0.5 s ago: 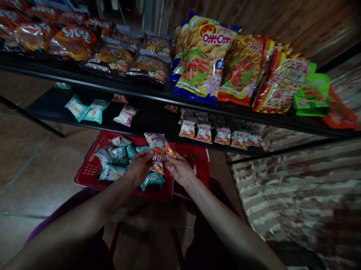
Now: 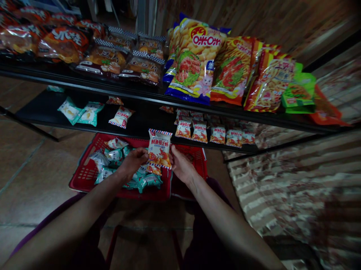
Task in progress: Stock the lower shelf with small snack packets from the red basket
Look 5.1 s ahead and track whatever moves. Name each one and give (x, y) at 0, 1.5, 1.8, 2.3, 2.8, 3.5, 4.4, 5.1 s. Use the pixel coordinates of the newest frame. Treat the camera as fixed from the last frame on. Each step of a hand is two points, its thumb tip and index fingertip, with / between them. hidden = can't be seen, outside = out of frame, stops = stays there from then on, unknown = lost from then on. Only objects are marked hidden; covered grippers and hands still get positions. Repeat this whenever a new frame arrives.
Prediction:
small white and orange snack packet with striped edges: (160, 149) (161, 151) (166, 151) (159, 160) (150, 149) (150, 151) (153, 168) (165, 156)
left hand: (151, 157)/(148, 158) (150, 159)/(144, 158) (159, 168)/(156, 165) (142, 147)/(141, 147) (131, 142)/(132, 141) (130, 141)/(131, 141) (148, 146)/(144, 151) (159, 167)/(158, 167)
right hand: (171, 146)/(167, 150) (172, 147)/(176, 144) (172, 146)/(172, 145) (166, 152)/(165, 150) (159, 162)/(161, 160) (158, 167)/(162, 164) (165, 153)/(163, 153) (179, 145)/(181, 146)

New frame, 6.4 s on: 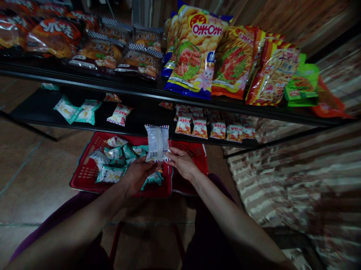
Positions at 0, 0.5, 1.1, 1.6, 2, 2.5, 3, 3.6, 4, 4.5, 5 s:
small white and orange snack packet with striped edges: (157, 143) (153, 150) (148, 150) (148, 150) (148, 149) (147, 149) (148, 152) (161, 153) (155, 156) (156, 155) (159, 155)
left hand: (155, 162)/(156, 157) (150, 145)/(152, 148) (146, 146)/(144, 149) (142, 148)/(144, 148) (136, 143)/(141, 143) (135, 144)/(139, 143) unknown
right hand: (164, 153)/(165, 150) (162, 159)/(161, 154) (160, 161)/(163, 150) (160, 161)/(166, 143) (159, 161)/(167, 142) (167, 151)/(167, 151) (158, 165)/(157, 150) (163, 159)/(164, 151) (161, 157)/(158, 156) (159, 158)/(160, 156) (160, 162)/(161, 158)

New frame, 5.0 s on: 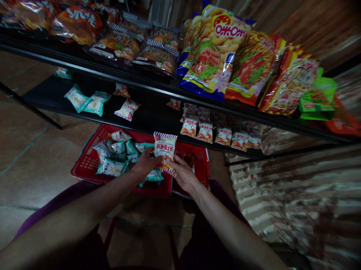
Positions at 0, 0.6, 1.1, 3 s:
small white and orange snack packet with striped edges: (165, 151) (166, 147) (165, 143) (174, 112)
left hand: (165, 156)/(160, 150) (166, 156)/(163, 146) (166, 153)/(164, 142) unknown
right hand: (166, 159)/(167, 155) (171, 156)/(173, 153) (171, 156)/(174, 148) (174, 121)/(175, 114)

